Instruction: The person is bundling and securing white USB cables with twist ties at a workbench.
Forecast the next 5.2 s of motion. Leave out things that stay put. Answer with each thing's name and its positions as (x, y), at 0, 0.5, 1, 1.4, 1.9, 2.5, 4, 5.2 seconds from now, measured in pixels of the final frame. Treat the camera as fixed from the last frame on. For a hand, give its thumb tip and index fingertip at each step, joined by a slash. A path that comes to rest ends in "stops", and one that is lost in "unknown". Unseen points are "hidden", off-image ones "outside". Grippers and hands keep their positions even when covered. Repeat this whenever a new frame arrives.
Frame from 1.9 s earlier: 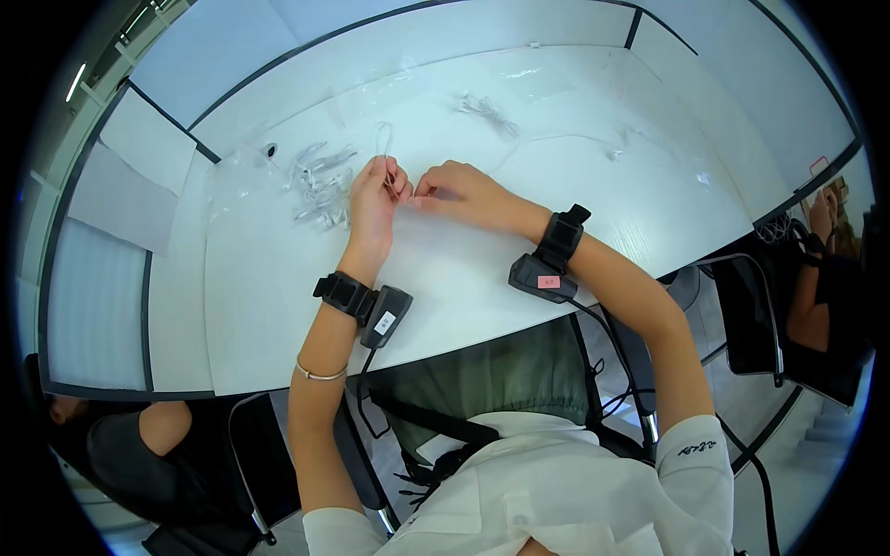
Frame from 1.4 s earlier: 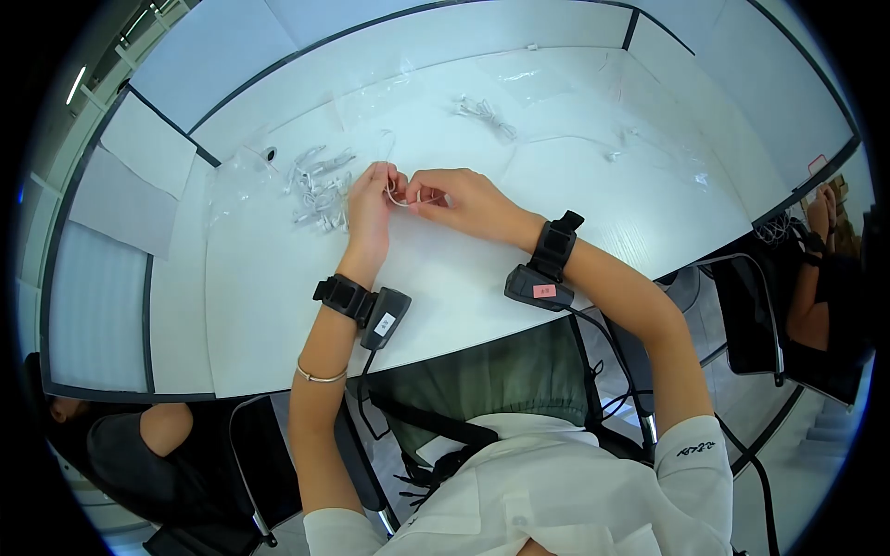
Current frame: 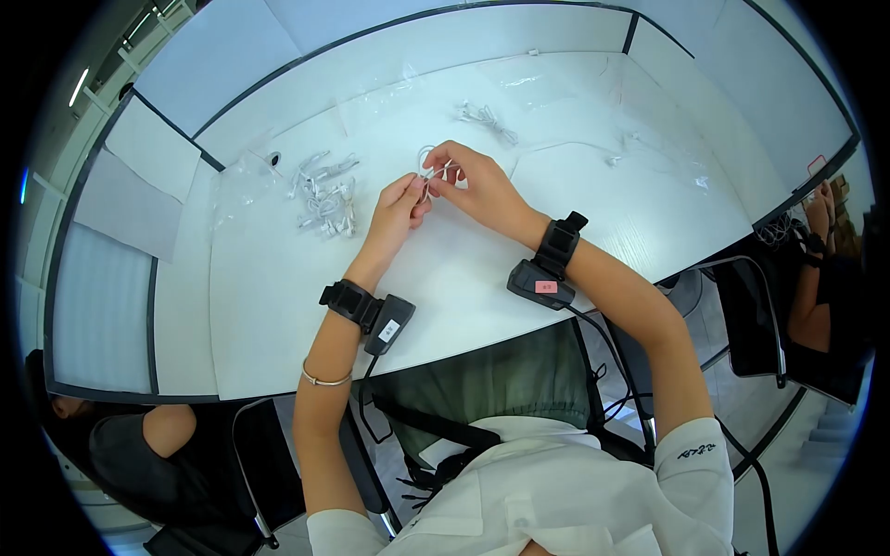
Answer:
right hand: (435, 185)/(432, 168) (433, 189)/(437, 182) (450, 160)/(452, 148) (453, 163)/(450, 161) (451, 166)/(438, 165) (444, 171)/(457, 178) (458, 130)/(446, 140) (448, 153)/(461, 158)

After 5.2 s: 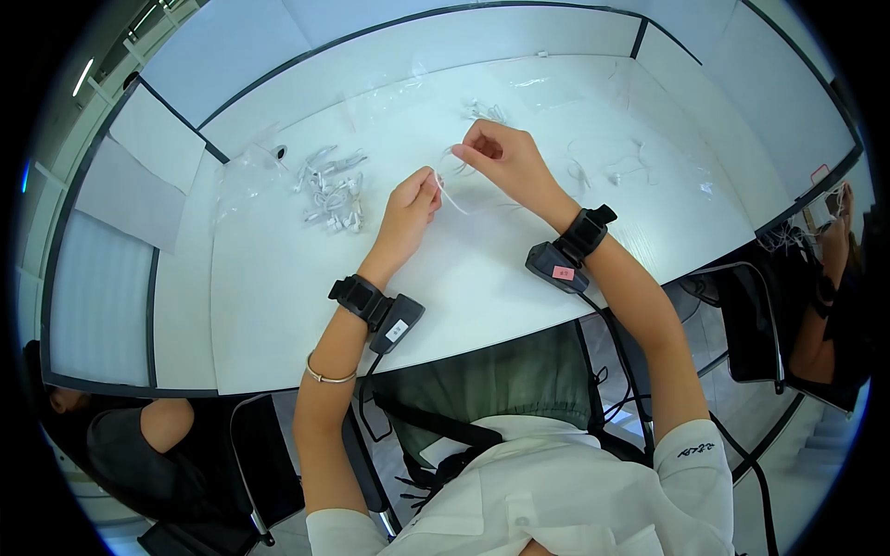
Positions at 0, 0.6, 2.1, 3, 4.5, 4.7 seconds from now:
white cable: (442, 171) (449, 170) (462, 168) (410, 158) (426, 165) (424, 164)
left hand: (436, 175)/(436, 198) (445, 179)/(447, 197) (456, 171)/(454, 205) (405, 157)/(416, 182) (422, 170)/(427, 191) (420, 166)/(430, 187)
right hand: (459, 150)/(471, 156) (459, 147)/(471, 154) (475, 135)/(479, 128) (440, 190)/(446, 195) (443, 181)/(438, 171) (442, 181)/(436, 174)

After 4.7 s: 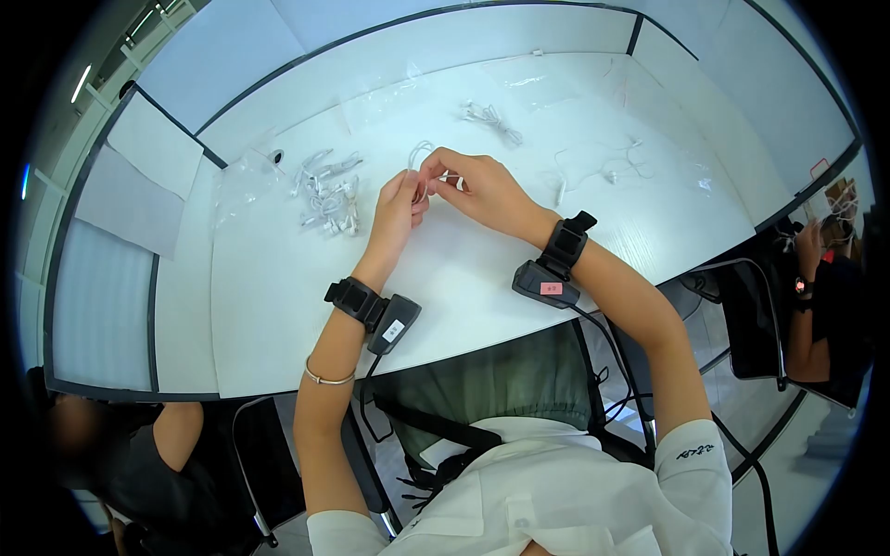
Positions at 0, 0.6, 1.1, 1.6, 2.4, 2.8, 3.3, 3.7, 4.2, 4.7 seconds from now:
white cable: (417, 167) (429, 171) (427, 171) (420, 162) (435, 166) (404, 161) (397, 157) (414, 163) (423, 165) (431, 172)
left hand: (414, 168)/(423, 190) (425, 171)/(437, 192) (422, 171)/(433, 195) (415, 167)/(423, 192) (428, 173)/(433, 197) (401, 167)/(405, 194) (395, 163)/(402, 187) (407, 169)/(410, 196) (419, 170)/(421, 197) (428, 173)/(434, 197)
right hand: (434, 184)/(429, 176) (439, 181)/(436, 166) (436, 180)/(440, 154) (443, 167)/(455, 142) (456, 158)/(465, 156) (453, 161)/(452, 152) (447, 167)/(444, 168) (439, 182)/(427, 171) (444, 168)/(429, 164) (435, 190)/(451, 187)

